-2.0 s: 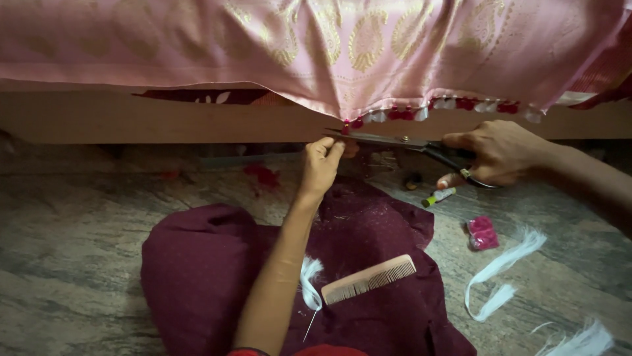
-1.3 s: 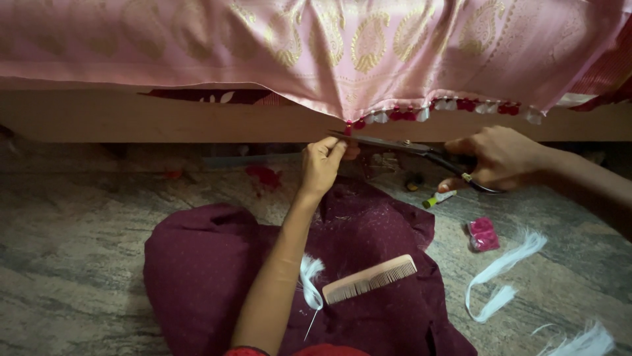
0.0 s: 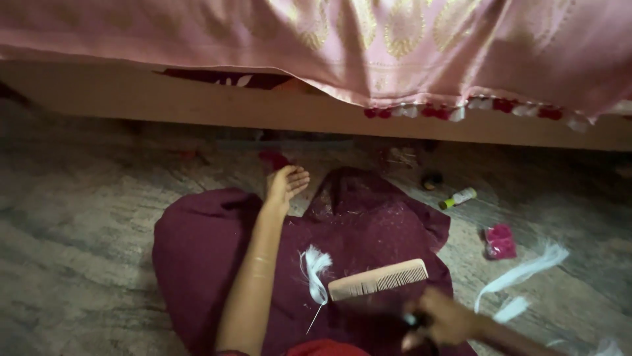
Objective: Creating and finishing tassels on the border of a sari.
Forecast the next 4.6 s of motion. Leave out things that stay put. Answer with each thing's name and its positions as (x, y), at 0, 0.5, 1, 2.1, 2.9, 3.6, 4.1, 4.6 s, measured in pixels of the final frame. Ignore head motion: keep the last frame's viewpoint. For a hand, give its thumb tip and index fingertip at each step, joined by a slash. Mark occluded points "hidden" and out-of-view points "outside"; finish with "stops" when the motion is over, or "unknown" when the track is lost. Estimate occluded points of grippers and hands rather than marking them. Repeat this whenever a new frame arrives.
black-handled scissors: (387, 314) (371, 322) (353, 330) hidden hidden hidden hidden hidden
left hand: (292, 166)/(301, 169) (279, 156)/(284, 164) (295, 139)/(285, 145) (368, 122)/(368, 120) (375, 120)/(370, 111) (373, 118)/(374, 122) (369, 117)/(370, 120) (365, 119)/(360, 119)

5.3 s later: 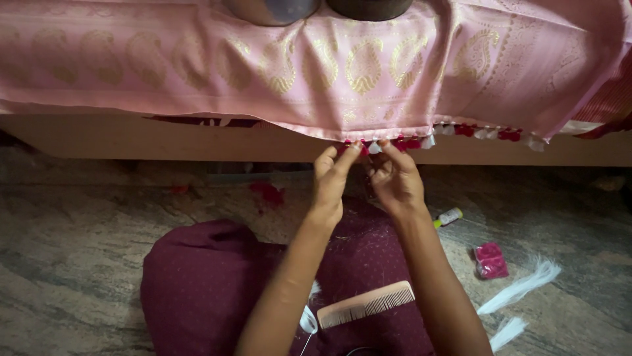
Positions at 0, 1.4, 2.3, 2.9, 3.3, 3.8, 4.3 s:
pink and gold sari with tassels: (324, 71) (323, 70) (323, 68) (323, 71) (351, 72) stops
left hand: (357, 147)/(359, 153) (351, 149)/(354, 145) (330, 147)/(370, 138) (375, 143)/(382, 141) (390, 151)/(389, 157) (400, 151)/(397, 147) (399, 148)/(394, 141)
right hand: (387, 143)/(385, 140) (519, 137)/(498, 135) (540, 143)/(529, 147) (563, 146)/(556, 149) (602, 139)/(594, 139) (601, 145)/(593, 143) (594, 146)/(589, 144)

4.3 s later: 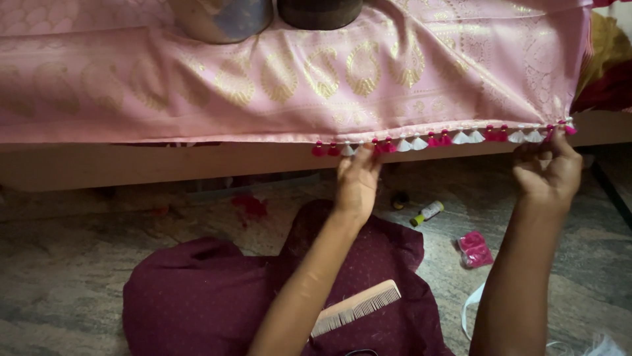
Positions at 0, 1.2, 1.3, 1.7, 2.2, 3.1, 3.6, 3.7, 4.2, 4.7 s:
left hand: (372, 148)/(367, 141) (387, 144)/(386, 144) (386, 146)/(386, 146) (387, 153)/(389, 152) (377, 152)/(388, 150) (320, 150)/(323, 149) (312, 144)/(319, 147) (315, 141)/(324, 145) (321, 141)/(324, 145) (329, 149)/(330, 149)
right hand: (561, 129)/(556, 127) (566, 128)/(559, 129) (567, 127)/(561, 127) (565, 128)/(558, 132) (564, 128)/(558, 129) (566, 131)/(559, 135) (554, 134)/(551, 137) (545, 135)/(541, 136) (367, 320)/(362, 316) (331, 320)/(332, 316)

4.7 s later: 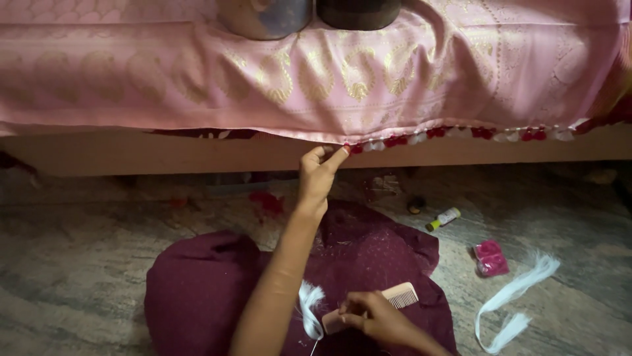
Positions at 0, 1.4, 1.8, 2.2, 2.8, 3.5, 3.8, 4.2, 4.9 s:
peach plastic comb: (371, 308) (371, 308) (371, 308) (371, 308) (367, 306) (420, 242) (433, 237) (408, 235) (402, 266)
white thread bundle on a needle: (310, 311) (312, 299) (312, 283) (347, 250) (396, 202) (396, 255) (393, 251) (390, 253) (382, 257)
pink and gold sari with tassels: (334, 76) (339, 109) stops
left hand: (346, 149)/(346, 150) (313, 173)/(332, 158) (281, 221)/(292, 209) (339, 223)/(349, 214) (392, 202)/(398, 195) (373, 271)/(380, 273) (372, 270)/(379, 269) (368, 269)/(376, 267) (354, 268)/(360, 260)
right hand: (342, 319)/(343, 316) (326, 342)/(331, 346) (323, 304)/(317, 302) (345, 219)/(342, 213) (390, 311)/(385, 305) (427, 263)/(430, 256) (433, 255)/(436, 256) (421, 252)/(421, 251) (425, 286)/(420, 269)

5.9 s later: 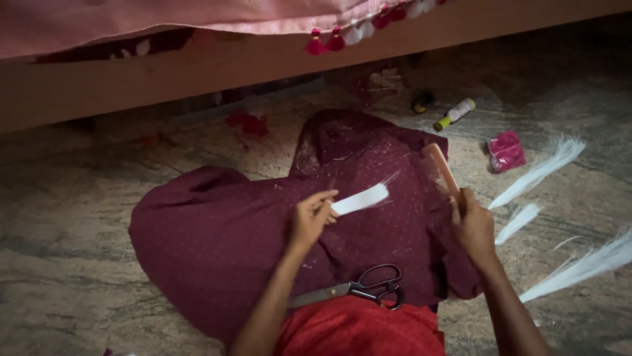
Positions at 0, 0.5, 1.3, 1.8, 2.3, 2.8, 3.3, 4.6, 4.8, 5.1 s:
peach plastic comb: (446, 178) (380, 231) stops
white thread bundle on a needle: (360, 201) (354, 173) (338, 109) (338, 99) (336, 98) (333, 99) (324, 108) (322, 102) (326, 95) (329, 99)
pink and gold sari with tassels: (281, 13) (281, 13) outside outside outside outside outside outside outside outside
left hand: (329, 202)/(336, 193) (288, 147)/(296, 140) (310, 33)/(315, 38) (318, 53)/(324, 62) (314, 56)/(308, 75) (313, 54)/(308, 72) (316, 56)/(322, 63) (305, 57)/(317, 74) (322, 65)/(320, 49) (323, 56)/(334, 58)
right hand: (455, 201)/(454, 198) (383, 194)/(387, 190) (338, 85)/(335, 77) (338, 72)/(338, 73) (334, 70)/(331, 67) (332, 70)/(329, 67) (330, 71)/(326, 65) (328, 56)/(317, 63) (342, 51)/(332, 55) (335, 11)/(326, 9)

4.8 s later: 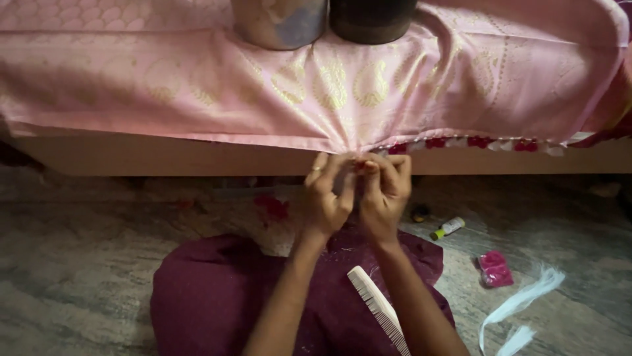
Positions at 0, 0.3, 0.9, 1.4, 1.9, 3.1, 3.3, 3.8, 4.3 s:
white thread bundle on a needle: (351, 190) (352, 193) (349, 189) (362, 121) (358, 119) (340, 190) (341, 175) (341, 196) (338, 201)
left hand: (352, 168)/(350, 156) (350, 160)/(358, 162) (347, 155)/(358, 147) (342, 155)/(359, 154) (344, 159)/(356, 152) (338, 166)/(328, 169) (340, 169)/(328, 176) (326, 177)/(312, 164) (341, 167)/(347, 174)
right hand: (368, 162)/(359, 162) (368, 137)/(361, 134) (366, 117)/(360, 118) (393, 52)/(393, 50) (389, 52)/(387, 49) (332, 243)/(325, 240) (367, 196)/(355, 208) (342, 171)/(335, 172) (343, 191)/(340, 182)

